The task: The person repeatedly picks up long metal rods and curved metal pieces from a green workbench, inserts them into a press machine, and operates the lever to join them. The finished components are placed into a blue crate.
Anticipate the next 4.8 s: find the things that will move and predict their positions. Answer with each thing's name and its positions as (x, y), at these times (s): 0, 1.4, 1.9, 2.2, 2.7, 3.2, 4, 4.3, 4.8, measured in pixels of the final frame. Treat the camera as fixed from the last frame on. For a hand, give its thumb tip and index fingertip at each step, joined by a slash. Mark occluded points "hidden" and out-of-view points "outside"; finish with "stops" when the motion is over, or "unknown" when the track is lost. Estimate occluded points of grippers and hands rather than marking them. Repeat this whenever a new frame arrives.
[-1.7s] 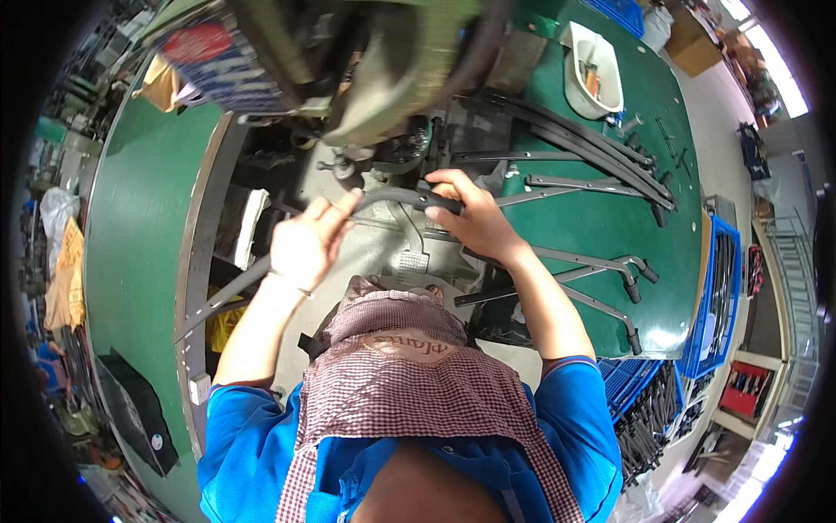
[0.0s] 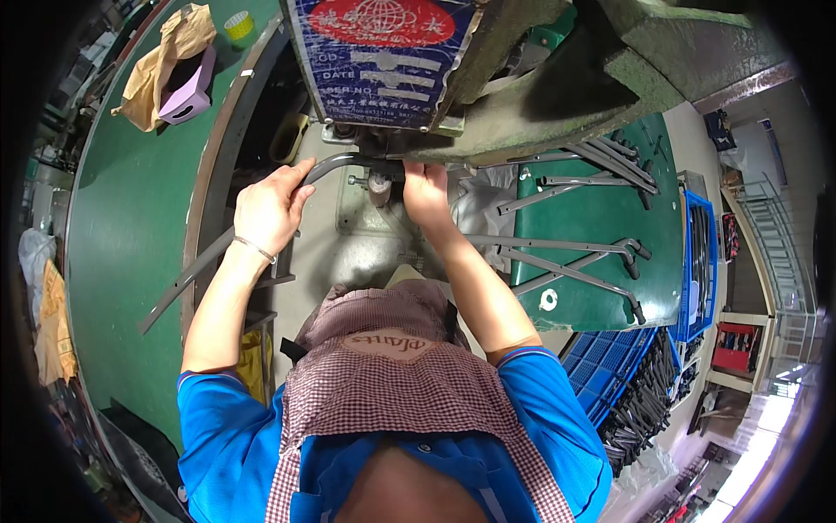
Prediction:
bent gray metal tube: (261, 213) (574, 224) (552, 239) stops
bent gray metal tube: (588, 157) (588, 157) (580, 162) (572, 193) (438, 224) (267, 251) (235, 149) (236, 156) (252, 206)
left hand: (309, 189)/(313, 158) (542, 231)/(551, 217) (559, 246)/(570, 228) (604, 223)/(632, 198) (471, 236)/(462, 216) (330, 223)/(332, 185) (307, 152)/(314, 157) (306, 151)/(314, 142) (310, 181)/(312, 158)
right hand: (408, 148)/(401, 149) (635, 225)/(644, 219) (645, 196)/(651, 187) (645, 222)/(657, 211) (557, 205)/(572, 204) (414, 198)/(414, 172) (411, 134)/(409, 150) (407, 135)/(407, 150) (406, 148)/(403, 148)

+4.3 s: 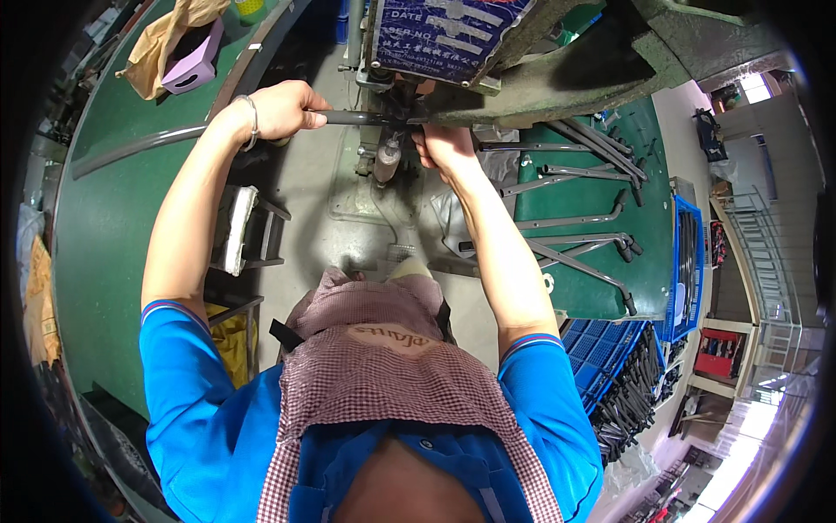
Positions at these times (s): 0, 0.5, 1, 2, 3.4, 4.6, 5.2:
bent gray metal tube: (242, 124) (254, 173) (261, 171) (567, 224) hidden hidden hidden
bent gray metal tube: hidden hidden hidden (584, 144) (335, 206) (243, 127) (248, 133)
left hand: (319, 119)/(327, 111) (322, 147)/(326, 125) (322, 153)/(327, 129) (559, 231)/(568, 211) (376, 192)/(369, 168) (315, 125)/(312, 115) (308, 128)/(306, 114)
right hand: (420, 112)/(419, 127) (418, 125)/(414, 125) (409, 138)/(406, 134) (634, 209)/(644, 203) (459, 181)/(458, 156) (423, 119)/(422, 133) (407, 129)/(407, 131)

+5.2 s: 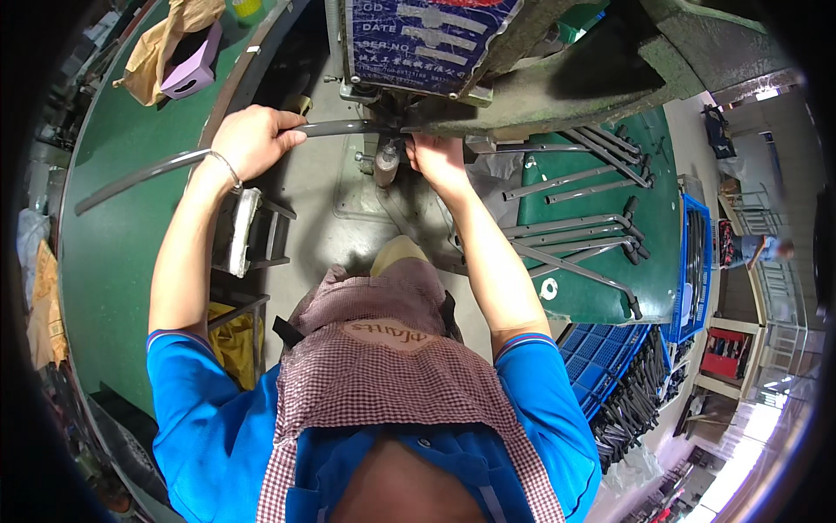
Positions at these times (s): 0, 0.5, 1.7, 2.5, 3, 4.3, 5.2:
bent gray metal tube: (242, 144) (247, 154) (289, 168) (578, 223) (604, 224) hidden hidden
bent gray metal tube: hidden hidden (588, 146) (588, 146) (584, 152) (231, 145) (263, 187)
left hand: (301, 137)/(300, 121) (306, 142)/(302, 127) (303, 167)/(302, 143) (542, 233)/(549, 220) (576, 226)/(599, 205) (293, 140)/(296, 121) (298, 172)/(303, 141)
right hand: (406, 131)/(406, 133) (418, 127)/(412, 130) (396, 142)/(401, 133) (637, 226)/(644, 216) (641, 186)/(642, 179) (405, 130)/(406, 133) (415, 140)/(415, 130)

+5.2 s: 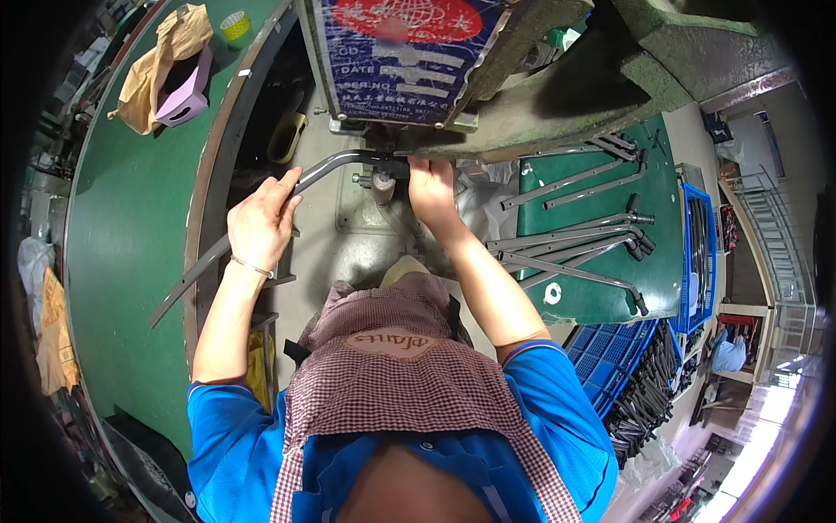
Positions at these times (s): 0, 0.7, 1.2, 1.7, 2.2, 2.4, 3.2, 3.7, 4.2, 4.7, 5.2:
bent gray metal tube: (264, 213) (297, 184) (531, 207) (579, 223) hidden hidden hidden hidden hidden hidden hidden
bent gray metal tube: (562, 183) (562, 183) (562, 183) (549, 178) (519, 188) (444, 205) (244, 192) (239, 147) (259, 208) (259, 211) (351, 198)
left hand: (297, 197)/(299, 167) (285, 208)/(292, 170) (511, 224)/(512, 208) (570, 219)/(588, 198) (526, 198)/(534, 180) (496, 228)/(510, 185) (328, 159)/(328, 141) (330, 143)/(336, 144) (331, 172)/(330, 150) (329, 174)/(325, 154) (309, 250)/(312, 220)
right hand: (410, 157)/(409, 147) (403, 151)/(398, 152) (619, 202)/(616, 201) (611, 185)/(607, 174) (608, 195)/(625, 183) (545, 209)/(564, 195) (404, 146)/(404, 156) (408, 131)/(408, 157) (411, 144)/(407, 142) (404, 152)/(403, 141) (498, 163)/(488, 166)

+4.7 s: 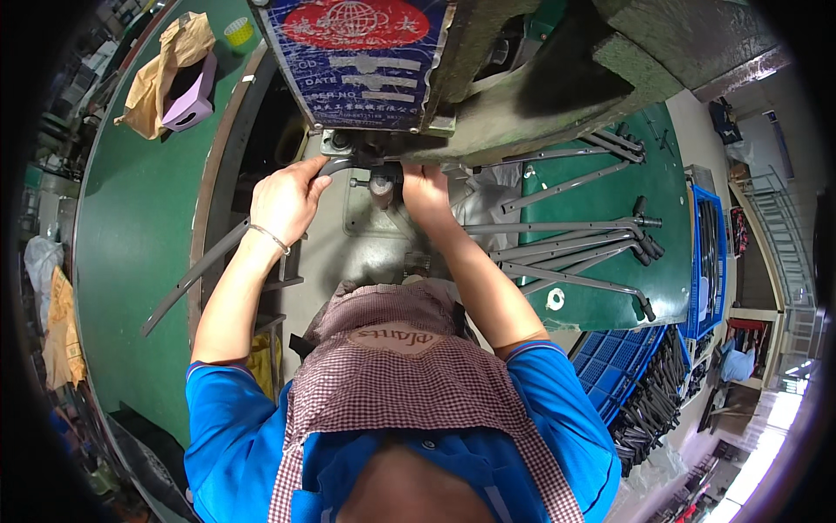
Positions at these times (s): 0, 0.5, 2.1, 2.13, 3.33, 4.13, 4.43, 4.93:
bent gray metal tube: (261, 213) (351, 202) (557, 210) stops
bent gray metal tube: (566, 184) (566, 184) (409, 211) (395, 216) (246, 152) (240, 173) (233, 169) (239, 178)
left hand: (327, 178)/(324, 158) (308, 252)/(312, 223) (435, 232)/(435, 210) (422, 233)/(423, 208) (328, 150)/(333, 150) (333, 154)/(335, 147) (329, 153)/(323, 164) (325, 158)/(329, 148)
right hand: (403, 156)/(402, 145) (498, 167)/(488, 170) (543, 188)/(561, 181) (532, 190)/(549, 182) (413, 136)/(415, 148) (415, 146)/(416, 159) (408, 141)/(412, 161) (408, 142)/(407, 157)

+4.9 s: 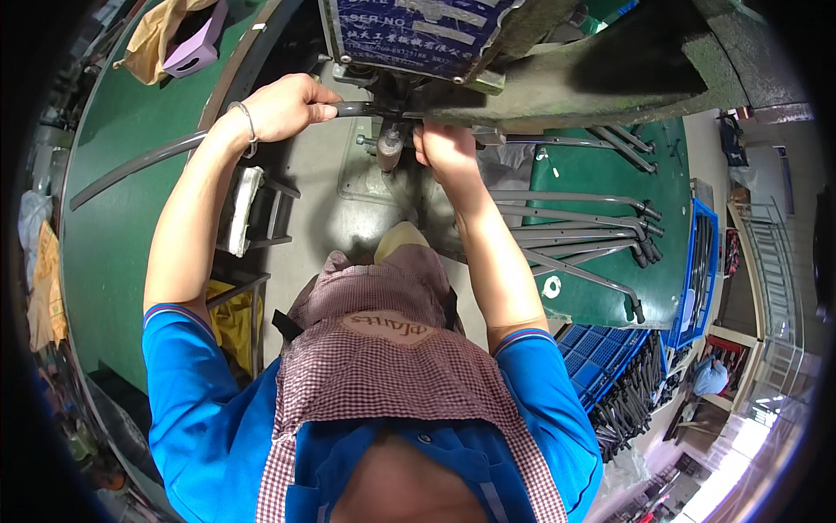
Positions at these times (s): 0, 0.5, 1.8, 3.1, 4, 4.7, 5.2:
bent gray metal tube: (235, 129) (232, 122) (234, 109) (252, 161) (265, 163) (547, 183) (593, 194)
left hand: (332, 112)/(337, 102) (338, 107)/(316, 123) (335, 106)/(313, 112) (335, 129)/(340, 106) (336, 133)/(335, 113) (534, 190)/(547, 173) (585, 188)/(609, 165)
right hand: (423, 105)/(420, 121) (416, 113)/(422, 122) (423, 106)/(426, 112) (427, 115)/(416, 130) (422, 119)/(417, 126) (626, 205)/(635, 191) (639, 168)/(645, 166)

